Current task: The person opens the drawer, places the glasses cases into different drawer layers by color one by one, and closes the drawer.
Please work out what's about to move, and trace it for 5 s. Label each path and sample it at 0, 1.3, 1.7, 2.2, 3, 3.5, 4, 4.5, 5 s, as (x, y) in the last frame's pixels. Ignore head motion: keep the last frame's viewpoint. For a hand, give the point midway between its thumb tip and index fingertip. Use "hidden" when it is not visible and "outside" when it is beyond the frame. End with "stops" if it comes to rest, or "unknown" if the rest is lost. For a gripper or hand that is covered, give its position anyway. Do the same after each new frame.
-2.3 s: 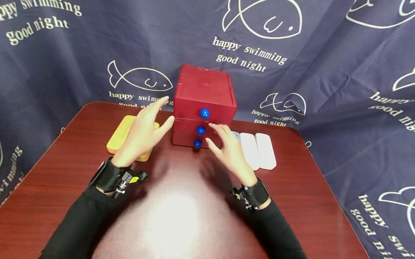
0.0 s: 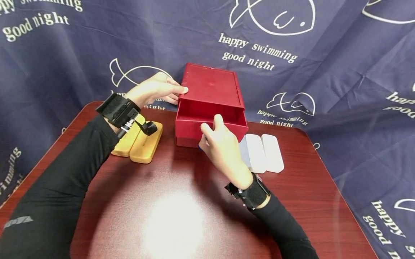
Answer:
red drawer with blue knob: (211, 127) (212, 146) stops
right hand: (205, 133) (203, 158) (204, 157) (247, 126) (276, 137) (271, 152) (271, 154) (274, 157) (273, 157)

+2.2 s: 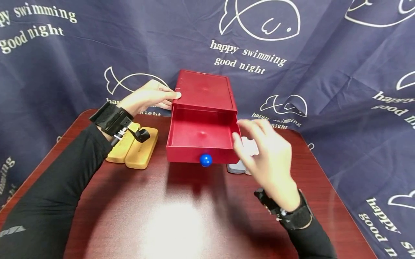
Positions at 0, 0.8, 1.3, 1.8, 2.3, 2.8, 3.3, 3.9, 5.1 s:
white glasses case: (266, 154) (266, 154) (266, 154) (266, 154) (266, 153) (267, 154) (269, 154) (273, 151) (261, 71)
right hand: (236, 127) (270, 139) (266, 153) (266, 155) (268, 158) (268, 158) (268, 157) (273, 153) (268, 81)

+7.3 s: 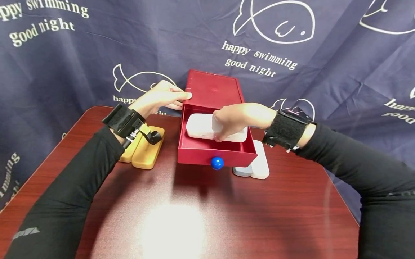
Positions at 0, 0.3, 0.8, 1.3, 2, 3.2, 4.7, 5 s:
white glasses case: (217, 127) (214, 128) (213, 127) (210, 124) stops
right hand: (218, 135) (218, 137) (217, 136) (214, 133) (216, 128) (223, 121) (260, 137) (258, 143)

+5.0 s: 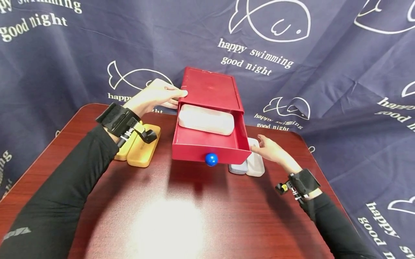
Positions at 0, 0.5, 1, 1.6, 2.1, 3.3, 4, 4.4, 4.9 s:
white glasses case: (255, 158) (255, 157) (257, 158) (258, 158) (258, 156) (263, 152) (275, 144) (284, 125) (284, 103)
right hand: (254, 142) (252, 159) (254, 161) (256, 160) (252, 161) (256, 154) (270, 143) (276, 124) (275, 100)

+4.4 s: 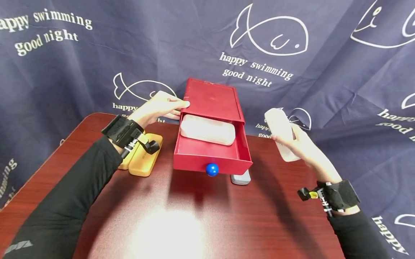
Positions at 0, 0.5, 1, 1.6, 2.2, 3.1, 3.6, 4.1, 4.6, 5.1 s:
white glasses case: (283, 135) (281, 113) (254, 107) (232, 122) (234, 134) (221, 139) (216, 138) (213, 141) stops
right hand: (277, 134) (275, 110) (246, 103) (225, 124) (228, 142) (212, 143) (209, 141) (206, 140) (205, 141) (209, 147)

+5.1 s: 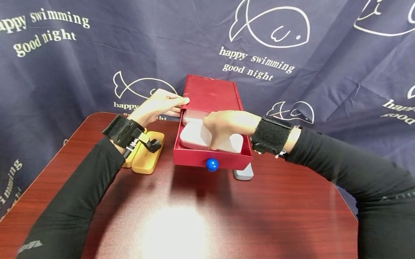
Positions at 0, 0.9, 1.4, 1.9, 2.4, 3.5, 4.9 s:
red drawer with blue knob: (213, 153) (213, 153) (213, 153) (213, 153) (213, 153) (201, 160) (210, 154)
right hand: (210, 144) (212, 141) (208, 143) (208, 143) (209, 143) (194, 165) (203, 164)

